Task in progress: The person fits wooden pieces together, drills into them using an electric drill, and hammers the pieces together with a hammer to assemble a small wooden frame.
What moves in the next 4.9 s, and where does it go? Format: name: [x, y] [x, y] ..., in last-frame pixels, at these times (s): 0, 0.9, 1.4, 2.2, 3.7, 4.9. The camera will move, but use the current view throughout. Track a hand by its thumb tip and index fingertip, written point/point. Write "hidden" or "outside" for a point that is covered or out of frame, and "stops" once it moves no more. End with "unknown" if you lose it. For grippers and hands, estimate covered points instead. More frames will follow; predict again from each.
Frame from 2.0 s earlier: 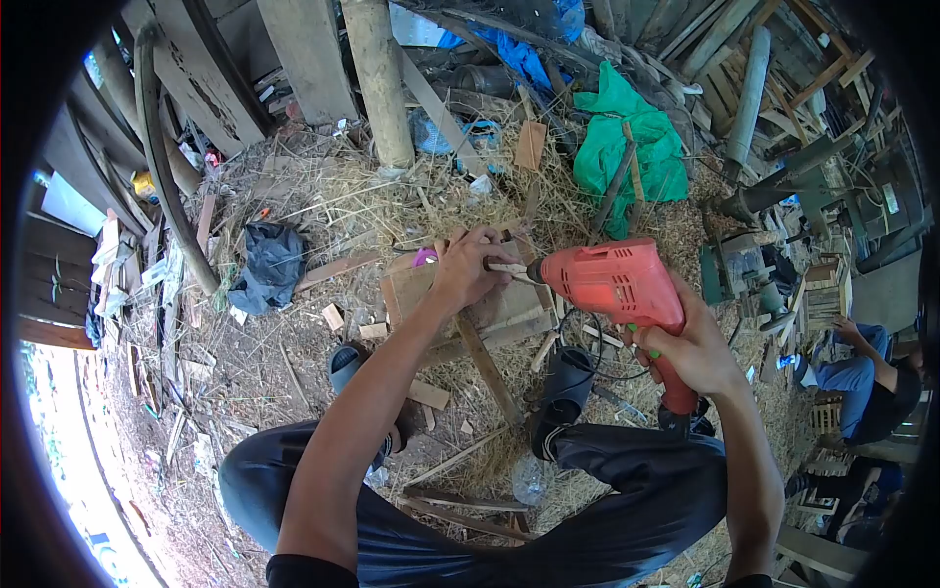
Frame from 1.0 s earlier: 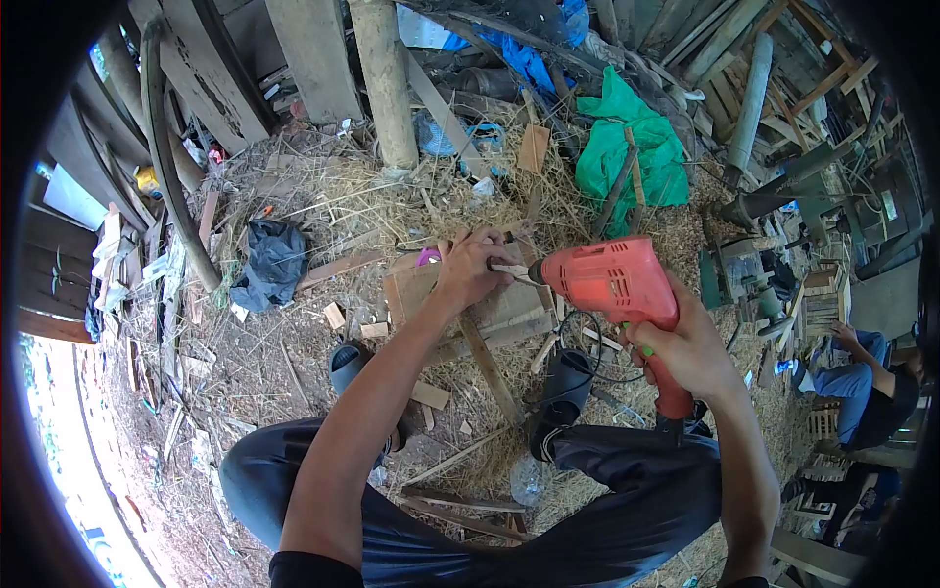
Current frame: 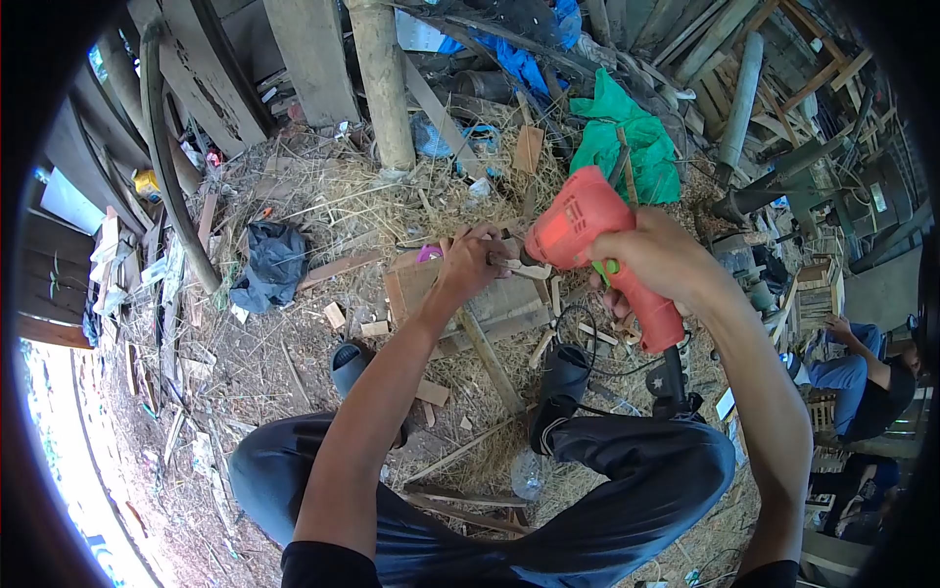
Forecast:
red electric drill: [590, 228] [573, 230] [574, 231] [571, 226] [559, 228] [608, 310]
flat wooden piece with curved end: [514, 266] [508, 264] [505, 263] [507, 258] [504, 255] [602, 297]
left hand: [505, 279]/[507, 259] [504, 277]/[506, 259] [504, 275]/[508, 257] [505, 270]/[507, 253] [506, 267]/[508, 250] [594, 312]/[584, 300]
right hand: [595, 259]/[599, 262] [602, 264]/[604, 258] [602, 269]/[602, 253] [601, 260]/[601, 247] [591, 258]/[588, 236] [626, 343]/[635, 314]

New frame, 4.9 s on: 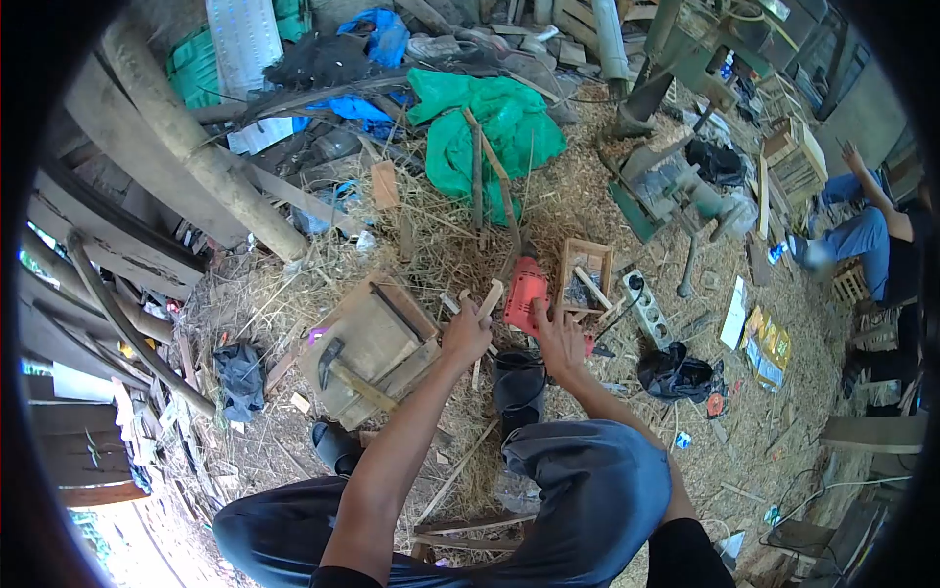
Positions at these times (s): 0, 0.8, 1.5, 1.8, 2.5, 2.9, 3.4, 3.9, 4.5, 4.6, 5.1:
red electric drill: [527, 301] [533, 324] stops
wooden-handled claw hammer: [352, 379] [352, 379] [352, 379] [352, 379] [352, 379] [352, 379] [352, 379] [352, 379] [352, 379] [336, 378] [329, 368]
flat wooden piece with curved end: [491, 300] [520, 302] [493, 290] [519, 279] [118, 363] [198, 317] [340, 310] [305, 370] [273, 399] [290, 388] [301, 382]
short straight wooden stick: [592, 287] [586, 275] [606, 289] [610, 251] [233, 310] [307, 371] stops
left hand: [488, 319]/[474, 311] [516, 317]/[505, 314] [487, 294]/[499, 307] [515, 284]/[524, 298] [116, 388]/[131, 348] [215, 330]/[227, 321] [347, 313]/[330, 314] [308, 380]/[300, 365] [263, 367]/[275, 361] [270, 362]/[278, 360] [291, 378]/[289, 370]
right hand: [548, 332]/[541, 299] [583, 290]/[583, 293] [603, 287]/[604, 284] [611, 268]/[606, 267] [200, 432]/[197, 412] [243, 350]/[244, 344] [362, 372]/[367, 365] [308, 392]/[317, 383] [276, 382]/[286, 366] [325, 387]/[331, 370] [321, 388]/[336, 378]

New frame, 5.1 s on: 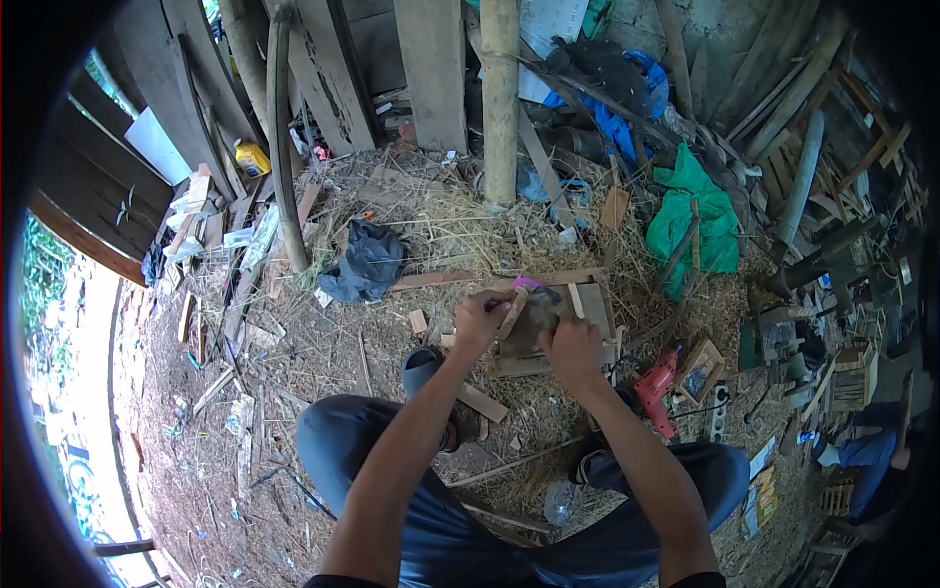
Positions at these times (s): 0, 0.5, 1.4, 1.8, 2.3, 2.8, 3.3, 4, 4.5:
wooden-handled claw hammer: [552, 319] [552, 316] [555, 317] [578, 362] stops
flat wooden piece with curved end: [513, 313] [515, 314] [504, 287] [604, 246] [620, 236] [618, 236] [616, 239] [631, 250] [635, 258]
left hand: [507, 304]/[505, 296] [505, 307]/[504, 302] [505, 291]/[492, 289] [593, 262]/[585, 252] [610, 254]/[607, 230] [617, 264]/[618, 248] [616, 268]/[619, 258] [622, 278]/[625, 274] [624, 287]/[629, 282]
right hand: [547, 332]/[562, 332] [553, 322]/[559, 321] [549, 328]/[557, 308] [607, 294]/[601, 266] [654, 283]/[646, 246] [659, 284]/[648, 248] [649, 285]/[647, 253] [659, 269]/[654, 272] [653, 260]/[659, 290]

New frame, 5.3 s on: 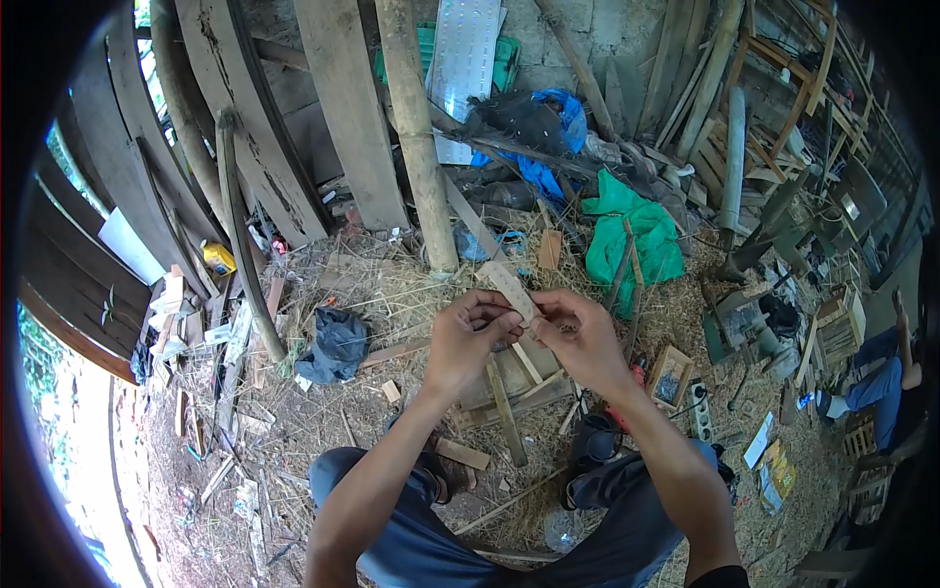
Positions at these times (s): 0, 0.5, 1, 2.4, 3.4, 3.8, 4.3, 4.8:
wooden-handled claw hammer: [501, 401] [501, 401] [501, 401] [500, 376] [484, 372] [489, 363] [527, 347] [529, 343]
flat wooden piece with curved end: [511, 291] [507, 290] [509, 290] [454, 358] [461, 371] [467, 362] [475, 354] [478, 350]
short straight wooden stick: [526, 363] [526, 363] [526, 363] [526, 363] [526, 363] [507, 359] [516, 362] [504, 358]
left hand: [514, 316]/[514, 308] [507, 310]/[499, 289] [509, 306]/[488, 289] [459, 370]/[454, 363] [470, 372]/[450, 364] [467, 371]/[452, 362] [472, 368]/[470, 363] [472, 362]/[470, 354]
right hand: [534, 319]/[532, 303] [536, 322]/[536, 296] [539, 324]/[536, 296] [497, 398]/[510, 368] [494, 395]/[501, 385] [495, 386]/[507, 375] [523, 382]/[535, 363] [516, 379]/[527, 367]

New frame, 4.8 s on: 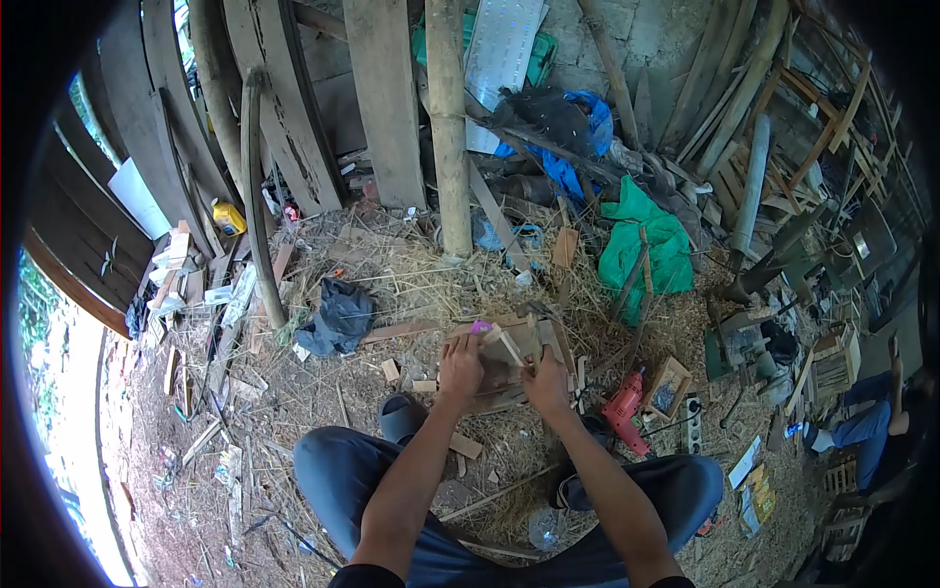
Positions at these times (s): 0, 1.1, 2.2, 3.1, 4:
wooden-handled claw hammer: [542, 335] [602, 294] [613, 289] [557, 292] [553, 315]
flat wooden piece with curved end: [489, 337] [536, 296] [549, 287] [498, 258] [534, 305]
flat wooden piece with curved end: hidden [523, 320] [532, 349] stops
short straight wooden stick: [513, 348] [568, 294] [571, 303] [522, 317] [515, 328]
left hand: [482, 348]/[481, 339] [521, 304]/[520, 296] [525, 315]/[531, 304] [485, 268]/[487, 268] [519, 314]/[519, 308]
right hand: [524, 370]/[537, 359] [557, 294]/[564, 292] [560, 295]/[568, 290] [533, 318]/[541, 307] [533, 335]/[541, 325]

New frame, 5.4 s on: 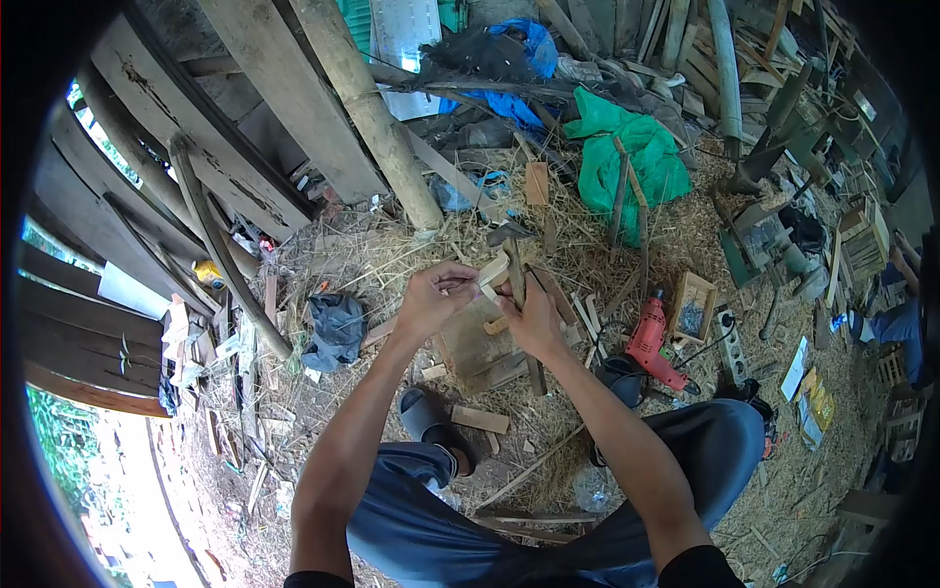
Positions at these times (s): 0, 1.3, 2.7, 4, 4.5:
wooden-handled claw hammer: [517, 272] [556, 247] [507, 311] [513, 305] [512, 300]
flat wooden piece with curved end: [493, 270] [494, 282] [500, 293] stops
left hand: [477, 292]/[474, 273] [486, 300]/[462, 266] [501, 311]/[471, 272] stops
right hand: [502, 301]/[511, 291] [546, 266]/[550, 263] [522, 344]/[530, 326] stops

